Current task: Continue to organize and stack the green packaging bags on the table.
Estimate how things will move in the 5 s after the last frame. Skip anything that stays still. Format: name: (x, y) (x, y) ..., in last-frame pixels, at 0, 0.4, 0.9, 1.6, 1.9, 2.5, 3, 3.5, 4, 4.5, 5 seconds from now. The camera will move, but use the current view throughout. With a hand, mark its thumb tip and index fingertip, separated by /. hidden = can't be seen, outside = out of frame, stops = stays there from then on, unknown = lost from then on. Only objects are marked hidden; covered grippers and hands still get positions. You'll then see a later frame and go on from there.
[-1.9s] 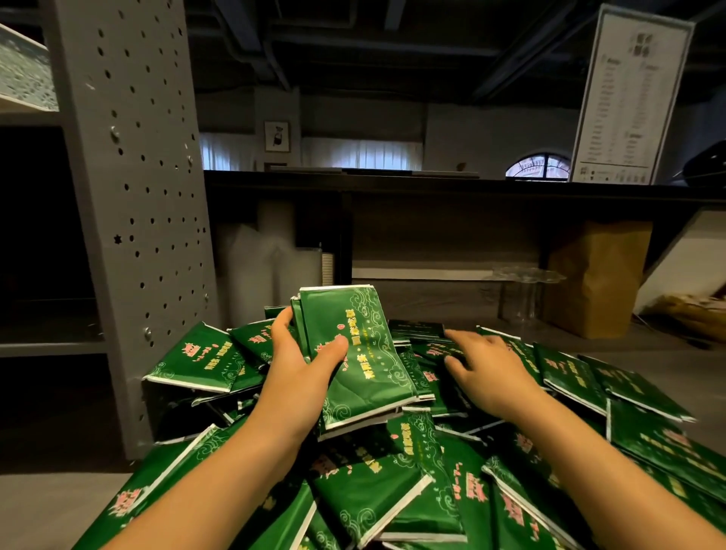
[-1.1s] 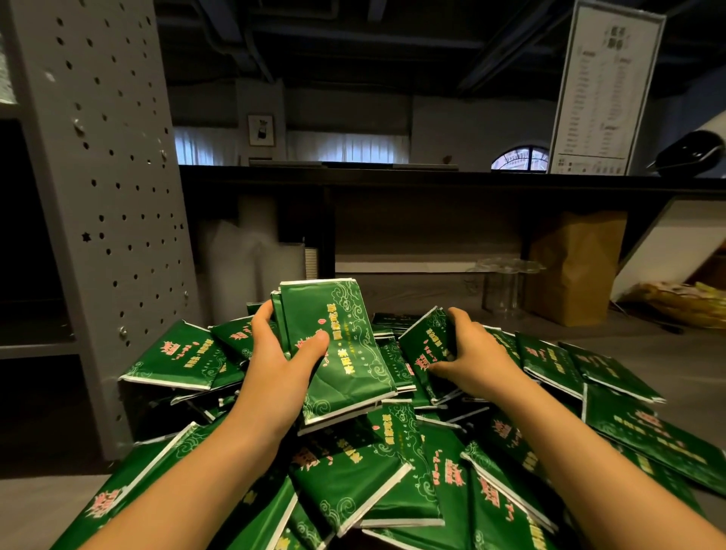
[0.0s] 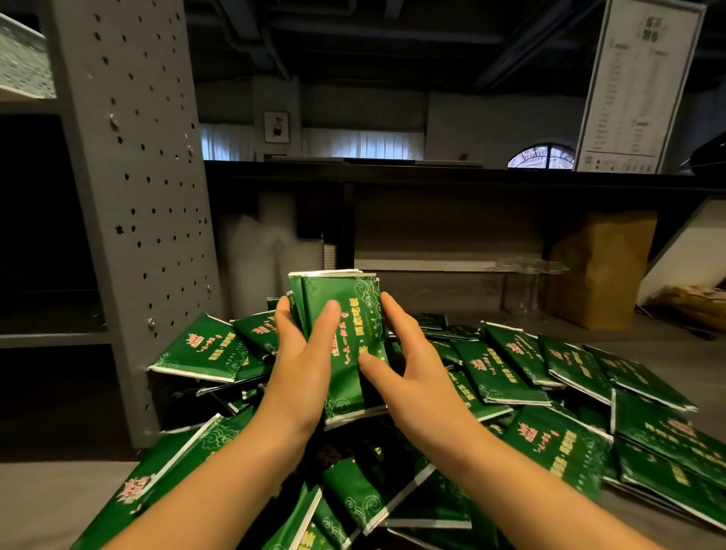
stack of green packaging bags: (340, 346) (336, 334) (309, 323) (333, 337) (333, 346) (345, 351) (331, 337) stops
green packaging bag: (347, 345) (336, 336) (308, 325) (333, 339) (326, 346) hidden hidden hidden hidden hidden hidden
green packaging bag: (370, 474) (370, 474) (368, 471) (440, 336) (391, 335) (349, 353) (332, 339) stops
green packaging bag: (431, 482) (431, 482) (431, 482) (431, 482) (431, 482) (431, 482) (431, 482) (441, 469) (445, 470) (451, 474) (473, 440)
left hand: (334, 302)/(316, 286) (338, 313)/(304, 281) (309, 303)/(277, 278) (332, 315)/(306, 284) (339, 320)/(322, 292) (372, 328)/(313, 266) (331, 309)/(281, 264) (332, 311)/(282, 268) stops
right hand: (359, 347)/(377, 281) (391, 324)/(379, 291) (342, 447)/(349, 385) (443, 320)/(441, 309) (394, 322)/(390, 287) (365, 337)/(375, 283) (413, 382)/(418, 380) (424, 443)/(407, 374) (424, 439)/(403, 379) (425, 449)/(403, 384) (441, 405)/(413, 348)

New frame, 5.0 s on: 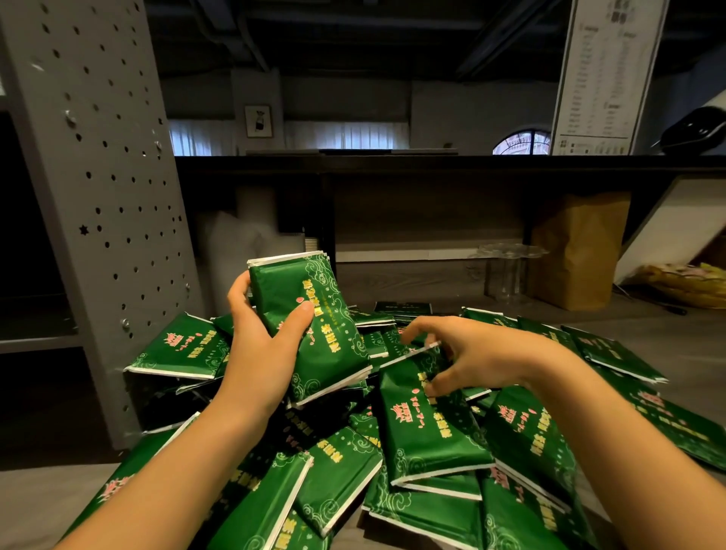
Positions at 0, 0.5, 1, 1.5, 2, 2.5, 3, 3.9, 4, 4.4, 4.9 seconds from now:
stack of green packaging bags: (309, 327) (312, 327) (337, 347) (346, 361) (313, 323) (297, 322) (305, 326) (300, 339) (314, 342) (316, 347) (324, 341)
green packaging bag: (310, 328) (313, 328) (337, 347) hidden hidden hidden hidden hidden hidden hidden hidden
green packaging bag: (430, 415) (434, 387) (408, 330) (351, 364) (318, 329) (296, 326) (307, 330) (289, 340) hidden hidden hidden
green packaging bag: hidden hidden hidden hidden (415, 369) (406, 369) (412, 359) (349, 313) (327, 331) (324, 346) (329, 340)
left hand: (306, 299)/(261, 264) (310, 301)/(268, 268) (342, 317)/(308, 279) (364, 334)/(317, 278) (317, 301)/(282, 269) (305, 298)/(270, 271) (313, 303)/(283, 277) (312, 298)/(301, 286) (294, 294)/(284, 281) (345, 310)/(295, 287) (328, 314)/(277, 279)
right hand: (421, 388)/(393, 335) (422, 345)/(405, 293) (398, 288)/(407, 230) (361, 314)/(380, 250) (403, 309)/(387, 287) (395, 358)/(405, 337) (410, 359)/(425, 293) (360, 317)/(350, 281) (340, 329)/(334, 280) (337, 342)/(352, 273) (392, 353)/(403, 338)

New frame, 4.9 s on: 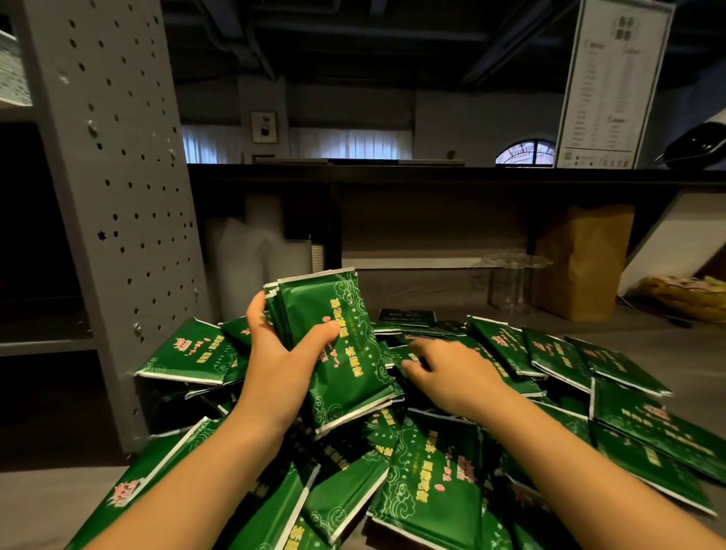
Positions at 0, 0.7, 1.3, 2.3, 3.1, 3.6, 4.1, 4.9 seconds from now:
stack of green packaging bags: (331, 349) (331, 348) (319, 350) (346, 363) (361, 373) (353, 363) (336, 358) (344, 363)
green packaging bag: (337, 348) (334, 347) (314, 350) hidden hidden hidden hidden hidden
green packaging bag: (437, 369) (429, 353) (377, 319) (360, 364) (377, 377) (369, 365) (317, 365) hidden
green packaging bag: (497, 366) (497, 366) (497, 366) (497, 366) (489, 355) (496, 328) (367, 356) (355, 365)
green packaging bag: hidden hidden hidden hidden (478, 374) (478, 374) (478, 374) (459, 370)
left hand: (336, 323)/(286, 286) (338, 325)/(286, 285) (336, 310)/(282, 283) (366, 330)/(288, 279) (378, 350)/(307, 281) (357, 330)/(300, 284) (317, 315)/(294, 297) (359, 338)/(298, 284)
right hand: (397, 362)/(407, 346) (432, 344)/(423, 339) (399, 313)/(393, 259) (459, 306)/(458, 296) (468, 348)/(472, 324) (475, 307)/(476, 294) (359, 330)/(356, 293) (408, 332)/(404, 310)

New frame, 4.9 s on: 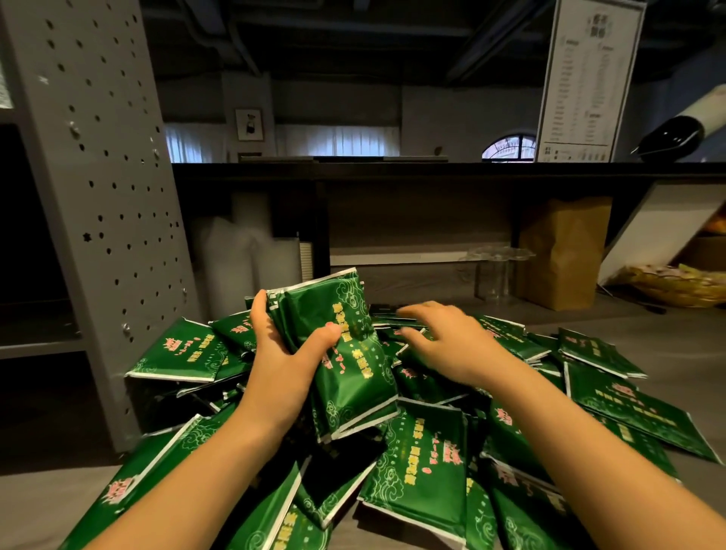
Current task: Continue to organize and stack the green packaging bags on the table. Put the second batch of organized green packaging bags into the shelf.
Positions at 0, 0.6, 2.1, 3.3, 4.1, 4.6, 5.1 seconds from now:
stack of green packaging bags: (335, 354) (340, 354) (313, 366) outside outside outside outside
green packaging bag: (445, 357) (444, 314) (312, 384) outside outside outside outside
left hand: (348, 329)/(287, 279) (348, 334)/(289, 276) (302, 348)/(268, 262) outside outside outside outside
right hand: (396, 323)/(393, 302) (431, 291)/(429, 284) (316, 349)/(318, 284) outside/(82, 337) outside/(39, 380) outside outside

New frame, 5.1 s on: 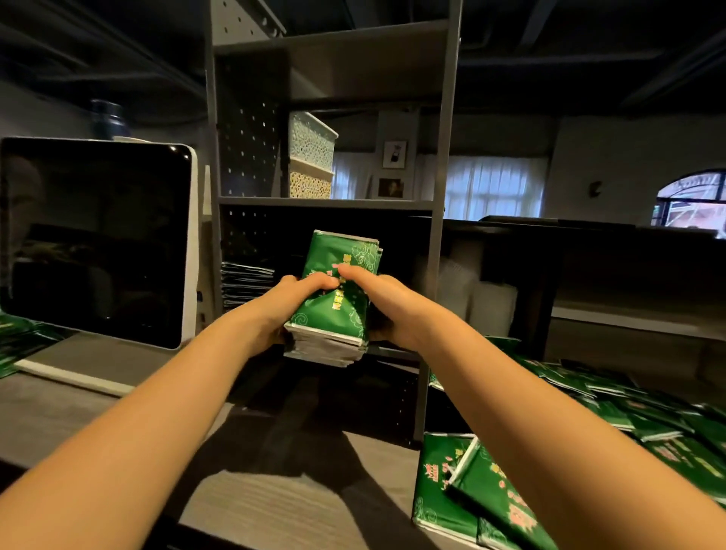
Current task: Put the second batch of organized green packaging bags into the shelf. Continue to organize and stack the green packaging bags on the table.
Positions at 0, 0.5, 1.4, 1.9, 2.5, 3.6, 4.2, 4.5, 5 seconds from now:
stack of green packaging bags: (334, 301) (323, 301) (306, 293) (304, 293) (315, 297) hidden hidden hidden hidden
green packaging bag: (335, 286) (329, 270) (309, 262) (305, 259) (314, 262) hidden hidden hidden hidden
green packaging bag: hidden hidden hidden hidden hidden (579, 385) (652, 405) (675, 393) (618, 403)
left hand: (343, 278)/(339, 293) (338, 267)/(334, 299) (299, 327)/(262, 289) (302, 327)/(263, 290) (416, 361)/(413, 332) (594, 396)/(584, 356) (682, 453)/(663, 406) (696, 403)/(614, 323) (617, 391)/(599, 351)
right hand: (323, 268)/(332, 283) (316, 344)/(335, 257) (306, 324)/(327, 277) (309, 308)/(337, 241) (431, 352)/(410, 334) (652, 431)/(637, 422) (661, 396)/(644, 388) (685, 393)/(672, 376) (685, 458)/(670, 431)

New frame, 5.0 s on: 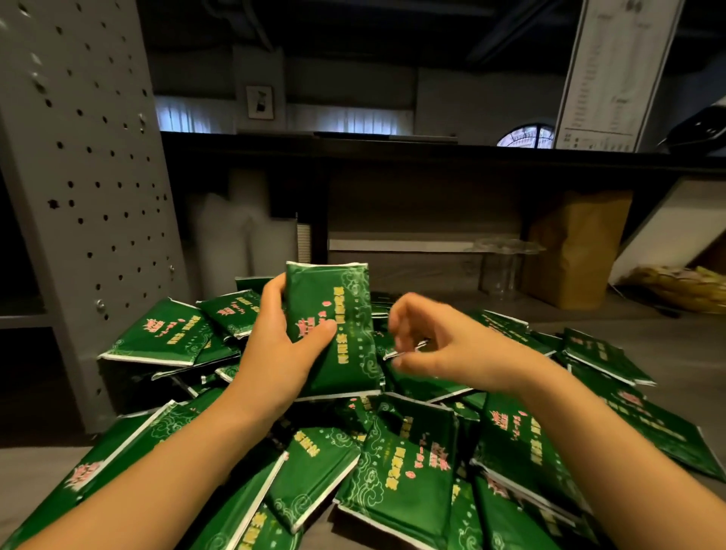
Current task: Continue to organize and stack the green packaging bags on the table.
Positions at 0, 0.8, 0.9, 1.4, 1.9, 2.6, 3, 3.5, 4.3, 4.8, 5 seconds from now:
green packaging bag: (331, 330) (301, 320) (299, 319) (319, 336) hidden hidden hidden hidden hidden hidden hidden
green packaging bag: hidden (414, 369) (415, 331) (375, 314) (342, 336) (335, 338) (332, 347) hidden hidden hidden hidden
green packaging bag: hidden hidden hidden hidden (489, 357) (472, 351) (393, 309) (345, 343) (353, 351) (356, 347) (353, 345)
left hand: (332, 316)/(311, 273) (300, 305)/(271, 273) (299, 304)/(268, 273) (327, 304)/(321, 279) (336, 320)/(313, 275) (328, 320)/(307, 276) (331, 330)/(325, 293) (344, 327)/(323, 283) (347, 333)/(322, 288) (351, 339)/(318, 273) (348, 335)/(315, 271)
right hand: (387, 373)/(379, 348) (410, 353)/(408, 337) (417, 327)/(426, 321) (380, 303)/(375, 265) (386, 301)/(378, 273) (467, 335)/(472, 288) (400, 302)/(404, 248) (364, 313)/(366, 263) (493, 328)/(498, 327) (480, 332)/(504, 304) (487, 294)/(491, 290)

